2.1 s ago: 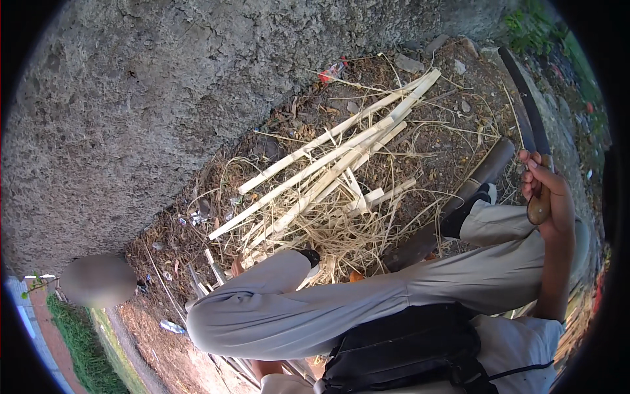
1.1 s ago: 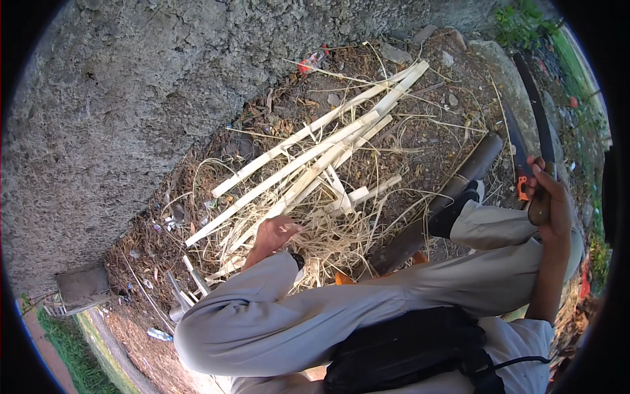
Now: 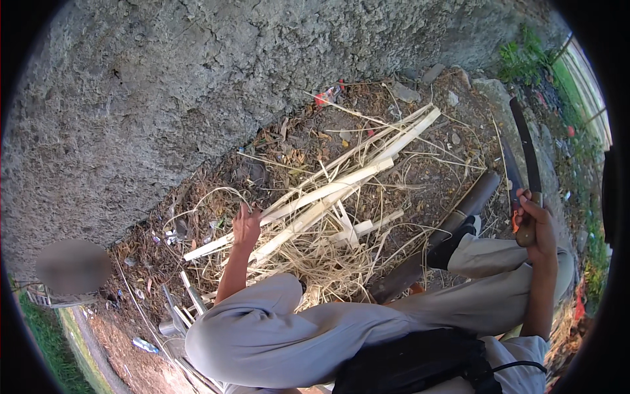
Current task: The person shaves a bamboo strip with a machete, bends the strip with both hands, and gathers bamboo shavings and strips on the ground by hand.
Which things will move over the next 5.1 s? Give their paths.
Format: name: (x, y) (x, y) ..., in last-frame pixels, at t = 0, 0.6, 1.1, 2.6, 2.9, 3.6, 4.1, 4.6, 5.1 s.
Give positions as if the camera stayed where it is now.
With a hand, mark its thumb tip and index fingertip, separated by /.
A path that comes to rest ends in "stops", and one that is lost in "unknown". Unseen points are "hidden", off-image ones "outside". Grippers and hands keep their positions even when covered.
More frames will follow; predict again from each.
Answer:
machete with wooden handle: (533, 169) (540, 175) (547, 183) (522, 167) (527, 166) (542, 173) (560, 184) (549, 187) (545, 170)
long bamboo strip with dark back: (335, 164) (311, 184) (204, 167) outside outside hidden hidden hidden hidden
long thin bamboo sliver: (369, 118) (411, 149) (359, 63) hidden hidden hidden hidden (298, 135) (298, 135)
left hand: (258, 219)/(258, 209) (217, 256)/(182, 220) (135, 302)/(118, 297) outside outside (280, 195)/(271, 195) (243, 212)/(243, 211) (272, 200)/(269, 181) (320, 274)/(333, 258)
right hand: (524, 195)/(523, 193) (527, 201)/(526, 197) (533, 209)/(535, 207) (525, 195)/(521, 190) (527, 192)/(523, 190) (537, 212)/(539, 203) (558, 236)/(556, 224) (546, 232)/(544, 220) (543, 218)/(542, 206)

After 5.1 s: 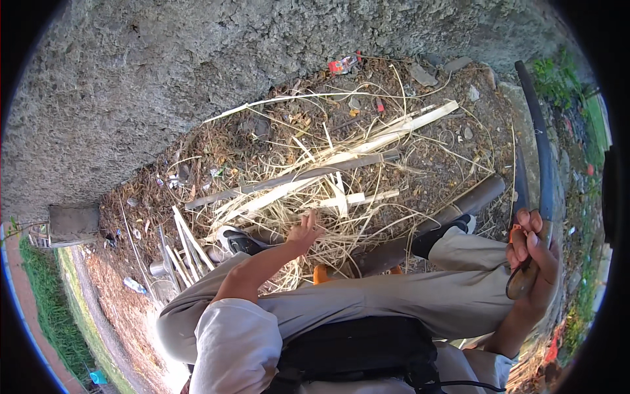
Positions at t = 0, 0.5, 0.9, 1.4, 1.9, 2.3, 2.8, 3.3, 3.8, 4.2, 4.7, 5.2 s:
machete with wooden handle: (546, 182) (546, 179) (537, 171) (542, 172) (539, 179) (542, 187) (542, 189) (557, 193) (574, 204) (577, 206) (583, 203) (594, 240)
long bamboo strip with dark back: (295, 177) (295, 177) (295, 177) (295, 177) (295, 177) (351, 129) (333, 98) (431, 55) (437, 146) (466, 171) (449, 171) (463, 187)
bunch of bamboo shavings: (315, 225) (325, 185) (267, 75) (261, 104) (253, 118) (253, 118) (253, 92) (271, 104) (269, 123) (244, 168) stops
left hand: (309, 237)/(325, 223) (306, 168)/(321, 159) (242, 54)/(261, 41) (256, 100)/(249, 91) (293, 154)/(292, 148) (281, 153)/(278, 138) (254, 108)/(249, 101) (256, 117)/(256, 110) (258, 134)/(257, 115) (224, 108)/(212, 94) (510, 213)/(518, 177) (280, 91)/(278, 79)
right hand: (533, 234)/(536, 221) (531, 237)/(535, 220) (523, 233)/(528, 217) (529, 236)/(533, 221) (526, 242)/(530, 227) (525, 244)/(529, 231) (520, 248)/(527, 235) (545, 187)/(536, 184) (570, 177)/(562, 171) (560, 181)/(554, 179) (561, 191)/(557, 187) (591, 230)/(587, 221)

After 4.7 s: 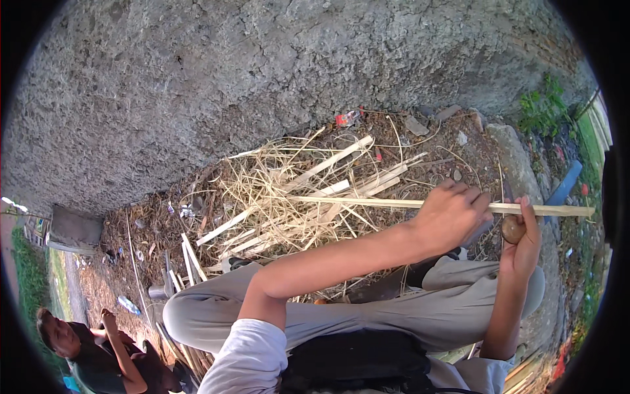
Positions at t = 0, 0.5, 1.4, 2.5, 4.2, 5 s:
machete with wooden handle: (551, 202) (575, 235) (587, 264) (579, 246) (571, 241) (557, 218)
long bamboo strip with dark back: (433, 205) (449, 220) (452, 231) (411, 207) hidden hidden
left hand: (481, 223)/(484, 194) (295, 139)/(294, 130) (310, 202)/(310, 199) (388, 203)/(402, 199) (143, 246)/(142, 243) (319, 260)/(316, 253)
right hand: (527, 199)/(525, 197) (570, 227)/(565, 221) (592, 258)/(589, 249) (587, 240)/(581, 228) (586, 246)/(585, 239) (570, 226)/(566, 234)

